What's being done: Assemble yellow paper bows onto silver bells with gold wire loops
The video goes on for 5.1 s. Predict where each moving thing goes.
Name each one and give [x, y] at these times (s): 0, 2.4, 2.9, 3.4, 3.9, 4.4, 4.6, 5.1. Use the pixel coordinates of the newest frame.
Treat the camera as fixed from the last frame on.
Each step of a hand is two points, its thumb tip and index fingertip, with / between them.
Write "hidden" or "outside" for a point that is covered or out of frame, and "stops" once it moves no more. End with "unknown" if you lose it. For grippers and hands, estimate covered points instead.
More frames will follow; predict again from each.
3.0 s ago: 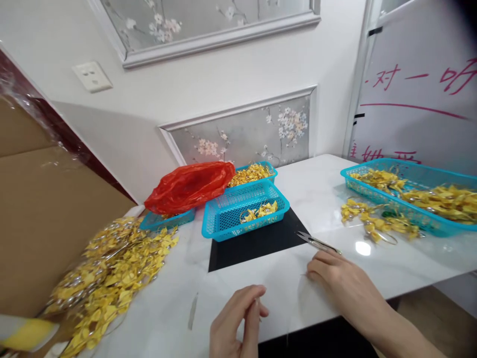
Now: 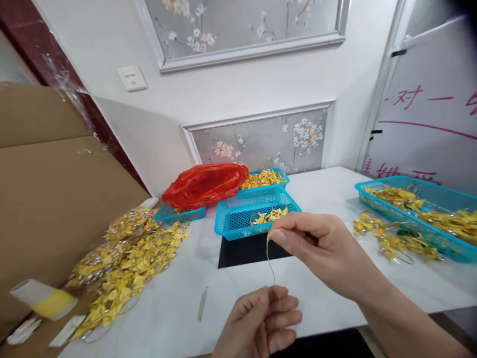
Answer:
yellow bow with silver bell and gold loop: hidden hidden hidden hidden hidden hidden [250, 199] [284, 263]

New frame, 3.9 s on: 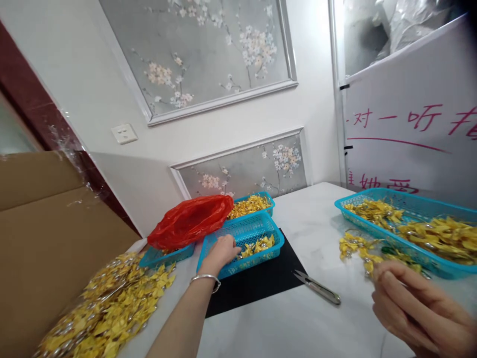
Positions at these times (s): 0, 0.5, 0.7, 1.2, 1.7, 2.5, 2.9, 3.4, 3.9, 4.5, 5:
yellow bow with silver bell and gold loop: hidden hidden [234, 236] [254, 319] [246, 354] [243, 297] [252, 302] [252, 311] [252, 337] [255, 341] [259, 327]
right hand: [381, 280]/[372, 272] [382, 283]/[373, 285] [376, 277]/[361, 268] [287, 315]/[274, 305] [254, 332]/outside [253, 309]/[253, 317] [249, 313]/[257, 337] [258, 318]/[264, 330] [253, 324]/[263, 348] [265, 323]/[270, 330] [268, 319]/[275, 335]

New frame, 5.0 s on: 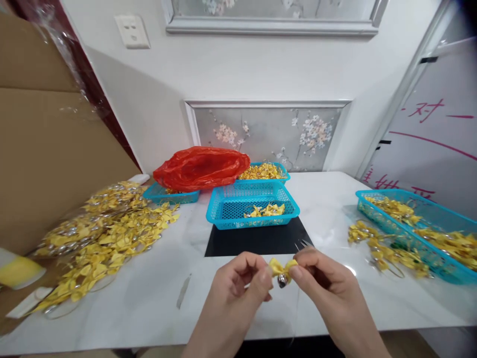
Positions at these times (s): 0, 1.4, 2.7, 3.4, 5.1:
needle with thin yellow thread: hidden [288, 321] [288, 321] [297, 308] hidden
yellow bow with silver bell and gold loop: [282, 271] [282, 284] [280, 286] [266, 286] [274, 299]
left hand: [272, 259]/[276, 280] [271, 290]/[287, 298] [285, 295]/[274, 308] [262, 270]/[251, 258] unknown
right hand: [290, 267]/[293, 281] [283, 271]/[282, 296] [278, 260]/[281, 287] [291, 272]/[285, 279] [287, 292]/[290, 313]

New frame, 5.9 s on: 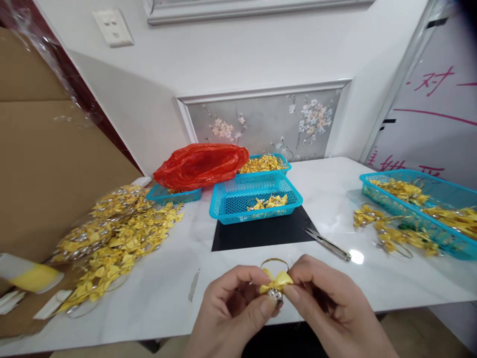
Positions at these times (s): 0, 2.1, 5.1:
yellow bow with silver bell and gold loop: [276, 284] [268, 284] [274, 300]
left hand: [278, 296]/[269, 286] [269, 288]/[259, 279] [264, 302]/[268, 300]
right hand: [287, 284]/[289, 306] [314, 292]/[294, 272] [286, 293]/[272, 309]

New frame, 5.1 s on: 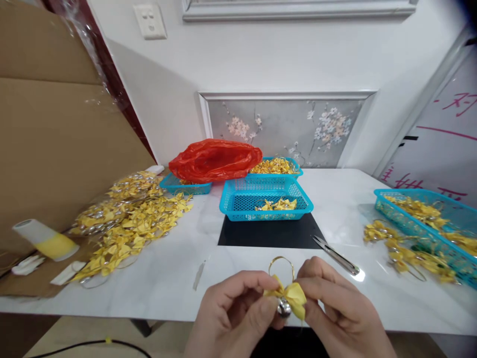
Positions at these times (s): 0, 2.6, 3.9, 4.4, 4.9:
left hand: [279, 294]/[280, 293] [284, 299]/[288, 301] [280, 278]/[281, 301] [278, 280]/[279, 298] [284, 298]/[287, 308]
right hand: [297, 291]/[282, 304] [290, 296]/[292, 320] [290, 292]/[290, 317] stops

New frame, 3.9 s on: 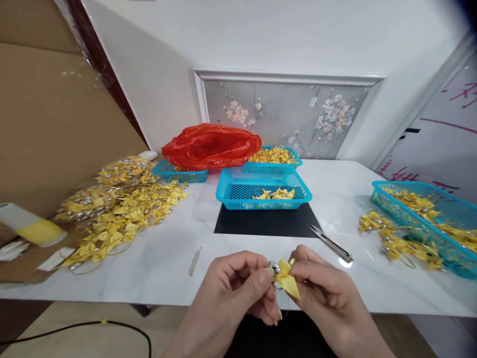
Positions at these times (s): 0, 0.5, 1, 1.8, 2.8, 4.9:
yellow bow with silver bell and gold loop: [282, 276] [280, 276] [281, 283] [285, 278] [287, 283] [245, 251]
left hand: [277, 266]/[277, 289] [275, 268]/[275, 286] [279, 285]/[282, 296] [275, 262]/[280, 285] [286, 291]/[279, 281] [246, 253]/[241, 252]
right hand: [286, 280]/[286, 304] [284, 278]/[288, 304] [287, 281]/[289, 303] [290, 280]/[292, 301] [286, 275]/[287, 286] unknown

